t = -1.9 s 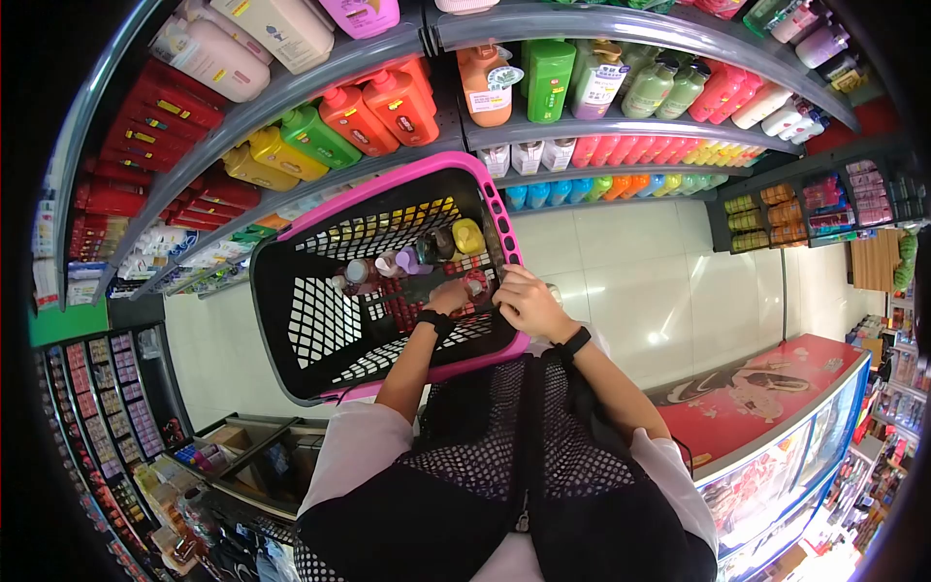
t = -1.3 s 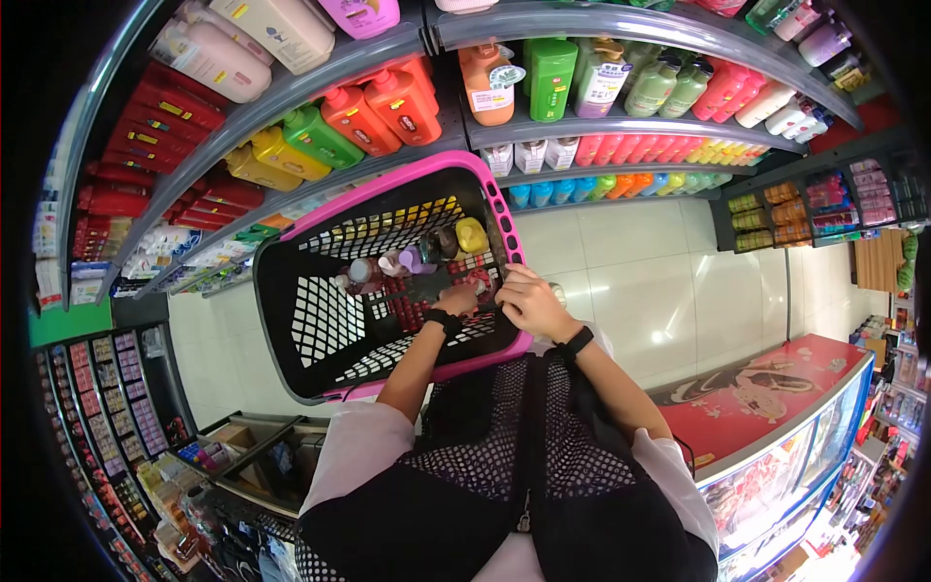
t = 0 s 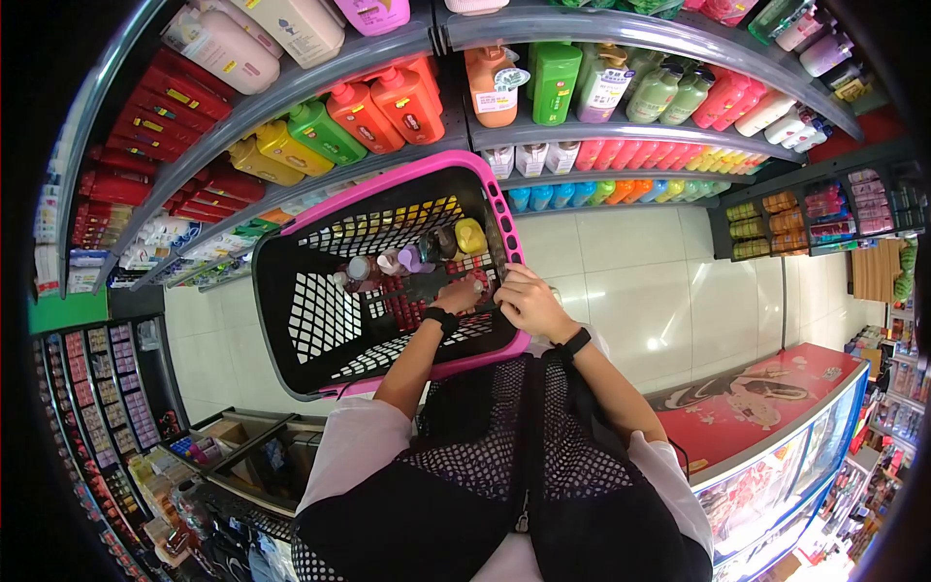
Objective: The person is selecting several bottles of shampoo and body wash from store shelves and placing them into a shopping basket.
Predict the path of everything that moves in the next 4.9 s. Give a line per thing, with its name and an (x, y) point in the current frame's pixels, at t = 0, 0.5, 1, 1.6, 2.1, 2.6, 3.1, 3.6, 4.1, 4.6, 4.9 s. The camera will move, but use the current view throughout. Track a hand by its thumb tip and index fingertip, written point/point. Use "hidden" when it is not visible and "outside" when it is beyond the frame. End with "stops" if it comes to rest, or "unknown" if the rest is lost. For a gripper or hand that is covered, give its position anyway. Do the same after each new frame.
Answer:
green pump bottle: hidden hidden hidden hidden outside outside outside outside outside (734, 140) (598, 320)
left hand: (480, 290)/(473, 286) (487, 307)/(478, 281) (486, 298)/(475, 269) (492, 313)/(474, 280) (495, 303)/(479, 273) (457, 269)/(454, 230) outside outside (552, 351)/(561, 336) (534, 337)/(532, 318) (561, 355)/(519, 312)
right hand: (504, 297)/(505, 297) (505, 297)/(506, 297) (504, 295)/(504, 295) (506, 292)/(504, 293) (509, 288)/(505, 287) (511, 296)/(504, 290) (702, 35)/(725, 24) outside outside (649, 120)/(709, 81) (580, 309)/(587, 236)

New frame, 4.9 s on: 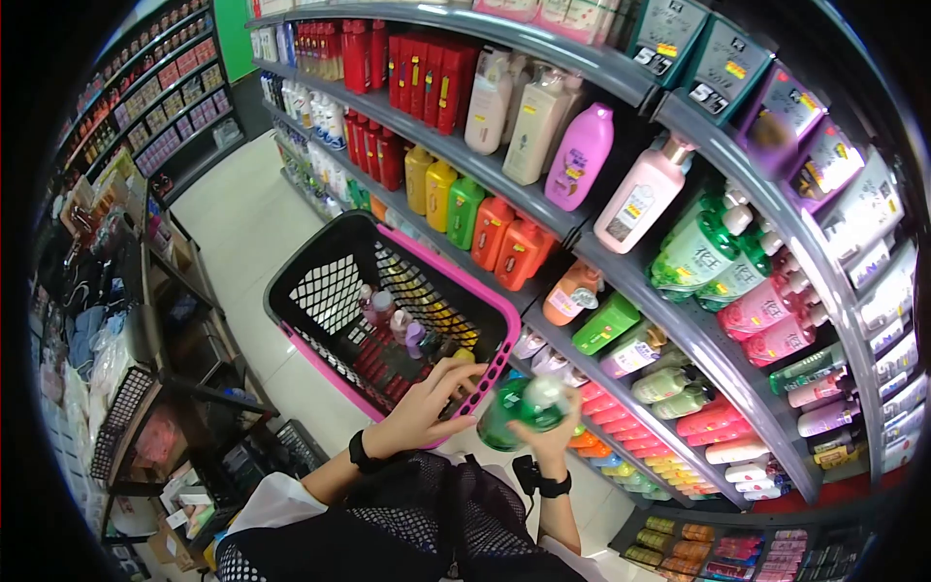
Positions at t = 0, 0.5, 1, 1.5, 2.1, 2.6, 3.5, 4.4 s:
green pump bottle: (521, 410) (420, 393) (404, 382) (415, 374) (404, 349) (420, 348) (432, 361) (418, 375)
left hand: (474, 417)/(482, 365) (409, 408)/(416, 384) (386, 403)/(394, 391) (394, 380)/(398, 374) (396, 342)/(393, 341) (417, 342)/(411, 340) (449, 351)/(441, 355) (438, 383)/(448, 372)
right hand: (508, 417)/(556, 382) (400, 414)/(417, 371) (394, 396)/(407, 365) (402, 386)/(422, 353) (456, 377)/(460, 377) (458, 370)/(462, 372) (460, 371)/(464, 372) (470, 374)/(474, 370)

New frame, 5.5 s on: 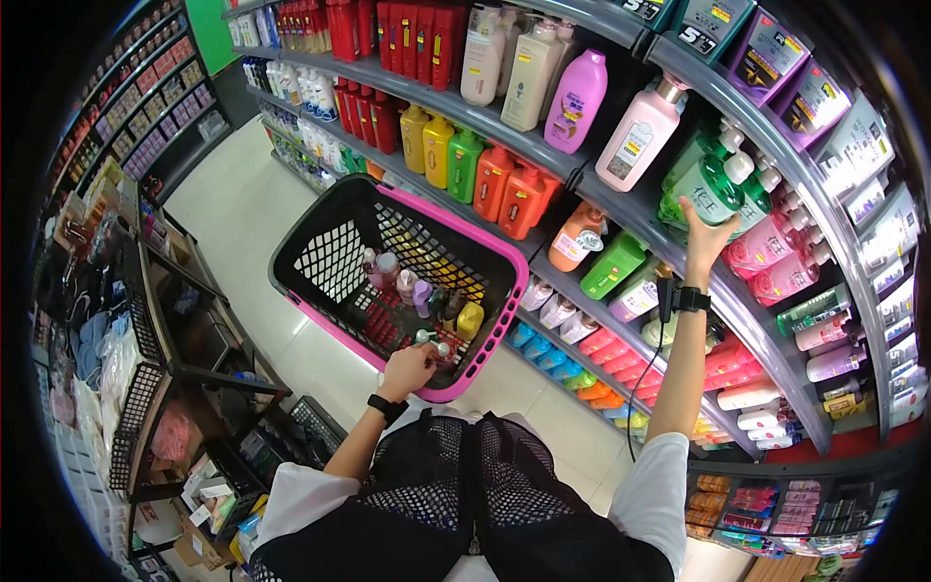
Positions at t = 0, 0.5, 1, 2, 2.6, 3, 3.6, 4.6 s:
green pump bottle: (704, 194) (631, 281) (412, 355) (390, 358) (378, 349) (391, 336) (408, 337) (418, 334)
left hand: (432, 361)/(434, 350) (430, 364)/(432, 355) (378, 303)/(392, 307) (405, 377)/(405, 368) (387, 355)/(390, 351) (409, 337)/(397, 336) (419, 331)/(409, 336) (428, 328)/(422, 327)
right hand: (682, 193)/(727, 198) (594, 301)/(630, 273) (432, 371)/(428, 336) (440, 386)/(441, 363) (449, 372)/(450, 367) (456, 356)/(458, 352) (459, 352)/(461, 347) (444, 328)/(459, 336)

